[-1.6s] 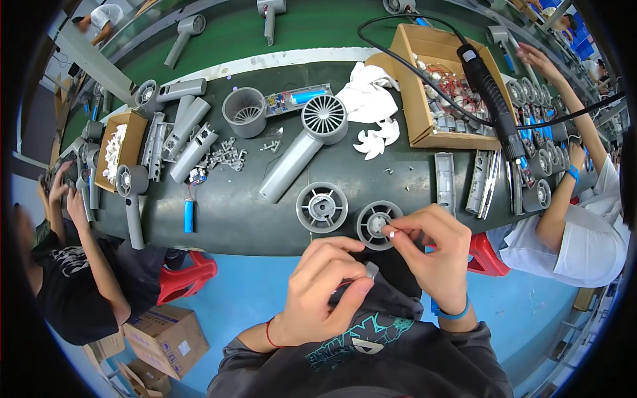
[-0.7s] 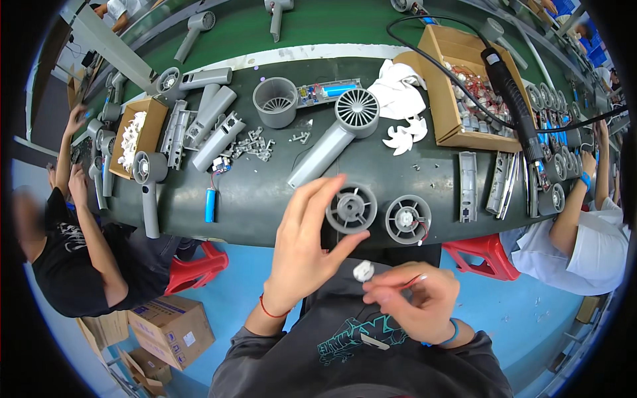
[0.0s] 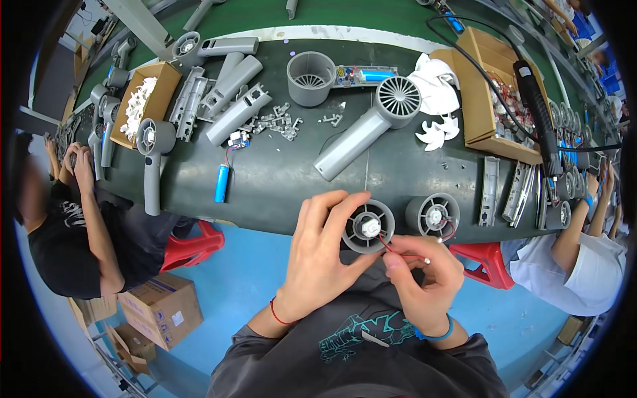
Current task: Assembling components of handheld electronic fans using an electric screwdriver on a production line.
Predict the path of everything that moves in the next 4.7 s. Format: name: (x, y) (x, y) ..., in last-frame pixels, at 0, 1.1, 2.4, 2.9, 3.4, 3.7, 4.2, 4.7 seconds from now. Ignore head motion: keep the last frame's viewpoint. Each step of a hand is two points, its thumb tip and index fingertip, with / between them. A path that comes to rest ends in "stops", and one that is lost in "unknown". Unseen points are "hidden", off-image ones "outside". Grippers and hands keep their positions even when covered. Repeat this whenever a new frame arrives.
grey round spoked fan housing: (368, 226) (371, 232) (428, 264) (413, 251) (385, 199) (392, 200) stops
small white-capped motor with red wires: (370, 228) (364, 234) (399, 259) (484, 268) (548, 274) (546, 281) (529, 265) hidden
left hand: (370, 248)/(367, 196) (363, 257)/(379, 203) (397, 283)/(440, 234) (372, 271)/(401, 218) (360, 224)/(355, 159) (354, 228)/(342, 165) (393, 281)/(401, 277) (346, 193)/(349, 193)
right hand: (389, 254)/(391, 239) (382, 277)/(383, 262) (421, 303)/(410, 304) (498, 297)/(487, 295) (558, 293)/(548, 288) (558, 306)/(544, 301) (546, 287)/(531, 286) (590, 270)/(590, 263)

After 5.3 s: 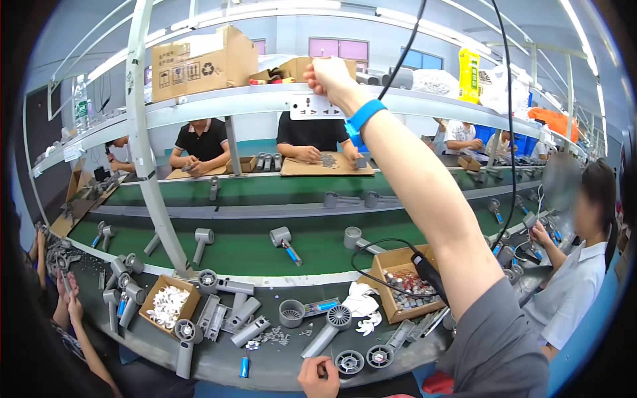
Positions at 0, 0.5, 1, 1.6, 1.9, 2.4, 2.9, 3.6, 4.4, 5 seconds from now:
grey round spoked fan housing: (349, 362) (349, 362) (349, 362) (349, 362) (340, 366) (356, 389) (391, 395) (405, 392) (395, 393) (397, 392)
small white-capped motor with red wires: hidden hidden hidden (417, 283) (397, 384) (392, 395) (410, 391) (407, 390) (399, 394) (405, 391)
left hand: (330, 360)/(330, 359) (321, 363)/(321, 362) (329, 366)/(328, 362) (334, 366)/(321, 351) (347, 381)/(326, 349) outside/(348, 378) outside/(391, 383) (414, 397)/(410, 372) outside/(400, 375) (408, 397)/(403, 375)
right hand: (315, 58)/(307, 68) (369, 242)/(367, 237) (404, 286)/(400, 281) (432, 288)/(431, 283) (405, 385)/(406, 379) outside/(398, 391) outside/(419, 387) (412, 395)/(417, 384) (409, 396)/(412, 387) (413, 396)/(415, 389)

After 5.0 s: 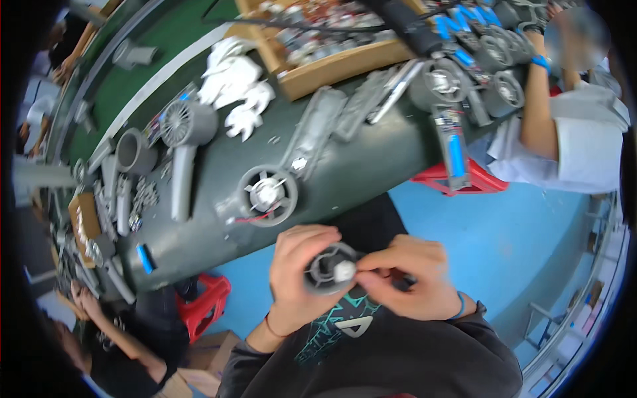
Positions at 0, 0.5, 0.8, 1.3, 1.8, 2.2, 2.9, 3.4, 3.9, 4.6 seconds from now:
grey round spoked fan housing: (331, 268) (340, 267) (336, 266) (330, 271) (337, 279) (332, 279) (324, 281) (229, 244) (176, 230) (176, 230)
grey round fan housing with wired motor: (267, 195) (267, 195) (267, 195) (267, 195) (267, 195) (267, 195) (267, 195) (267, 196) (193, 196) (193, 196)
small white-capped motor with red wires: (344, 271) (344, 272) (340, 266) (331, 269) (336, 276) (332, 279) (319, 281) (223, 246) (176, 229) (176, 229)
half-assembled fan with blue battery: (448, 119) (448, 119) (448, 119) (448, 119) (448, 119) (448, 119) (448, 119) (448, 119) (448, 119) (345, 211)
left hand: (357, 267)/(333, 237) (369, 266)/(340, 232) (358, 262)/(331, 228) (352, 274)/(325, 231) (360, 300)/(341, 226) (358, 295)/(335, 233) (351, 282)/(313, 245) (266, 253)/(213, 214) (198, 258)/(146, 224) (360, 254)/(317, 194)
right hand: (360, 278)/(360, 269) (359, 278)/(358, 270) (354, 275)/(352, 263) (359, 289)/(336, 274) (386, 292)/(344, 292) (372, 293)/(340, 291) (353, 293)/(330, 285) (303, 216)/(271, 155) (261, 223)/(224, 179) (341, 278)/(355, 208)

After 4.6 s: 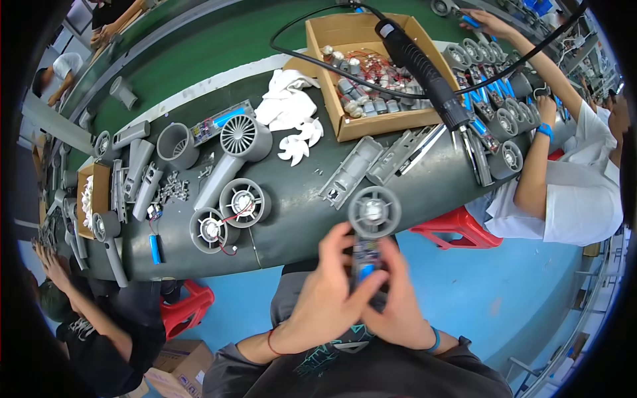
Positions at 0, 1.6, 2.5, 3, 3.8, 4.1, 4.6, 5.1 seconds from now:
half-assembled fan with blue battery: (369, 242) (334, 224) (339, 223) (347, 219) (351, 217) stops
black corded electric screwdriver: (424, 75) (412, 193) (410, 194) (416, 190) (433, 194) (419, 196) (415, 197) (419, 183)
left hand: (377, 279)/(349, 224) (329, 251)/(313, 205) (328, 249)/(311, 205) (331, 246)/(314, 204) stops
right hand: (353, 300)/(377, 240) (524, 270)/(375, 143) (490, 305)/(388, 189) (548, 348)/(363, 180) (516, 301)/(340, 127) (480, 333)/(348, 189) (452, 338)/(331, 187) (493, 318)/(352, 176)

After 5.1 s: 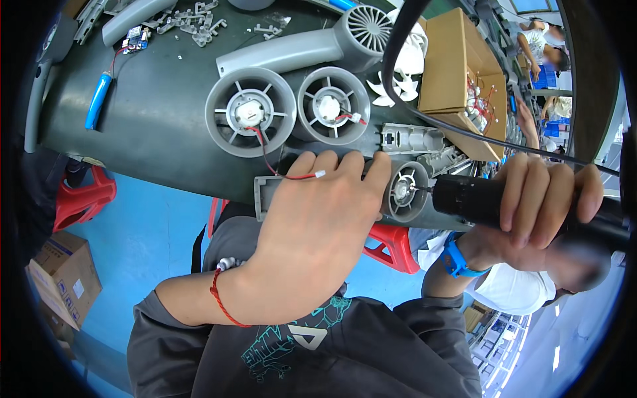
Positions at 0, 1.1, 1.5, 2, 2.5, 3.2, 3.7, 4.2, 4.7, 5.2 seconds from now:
half-assembled fan with blue battery: (392, 191) (388, 190) (389, 186) (387, 190) (387, 189) (388, 190) (379, 186) (466, 219) (512, 186) (502, 159)
black corded electric screwdriver: (527, 207) (527, 209) (528, 233) (526, 235) (522, 229) (519, 229) (525, 222) hidden hidden hidden
left hand: (360, 215)/(375, 162) (360, 210)/(376, 157) (362, 206)/(380, 157) (358, 211)/(376, 159) (358, 210)/(377, 157) (359, 210)/(376, 157) (356, 206)/(374, 156) (457, 236)/(467, 208) (510, 199)/(513, 187) (502, 173)/(500, 168)
right hand: (598, 276)/(590, 200) (603, 273)/(574, 177) (582, 300)/(585, 218) (584, 304)/(572, 234) (590, 283)/(579, 228) (588, 289)/(576, 234) (587, 288)/(565, 221) unknown

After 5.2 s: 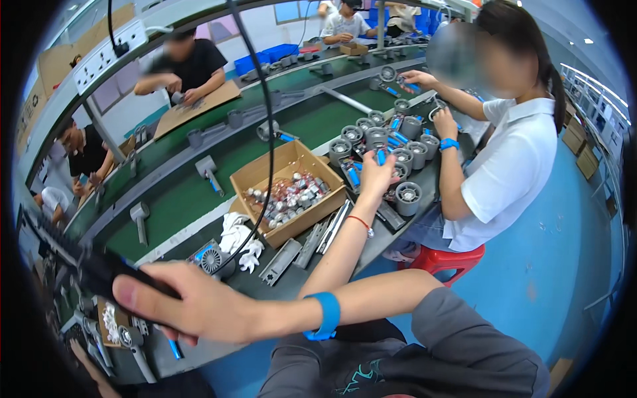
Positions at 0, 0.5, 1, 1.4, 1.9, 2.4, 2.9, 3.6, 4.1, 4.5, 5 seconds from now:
black corded electric screwdriver: (129, 286) (308, 193) (315, 167) (311, 175) (294, 165) (431, 231) (435, 248) (390, 174) (388, 133) outside outside
left hand: (390, 155)/(389, 154) (335, 321)/(337, 305) (241, 328)/(211, 311) (245, 323)/(222, 304) (251, 210)/(244, 194) (262, 281)/(246, 269) (318, 368)/(323, 343) (278, 324)/(276, 285) (225, 175)/(219, 123) (181, 207)/(154, 135) (129, 43)/(112, 22)
right hand: (117, 272)/(151, 315) (286, 160)/(291, 187) (285, 144)/(300, 144) (283, 165)/(296, 154) (262, 139)/(250, 143) (407, 261)/(392, 246) (407, 278)/(388, 242) (375, 173)/(349, 157) (385, 81)/(373, 74) unknown

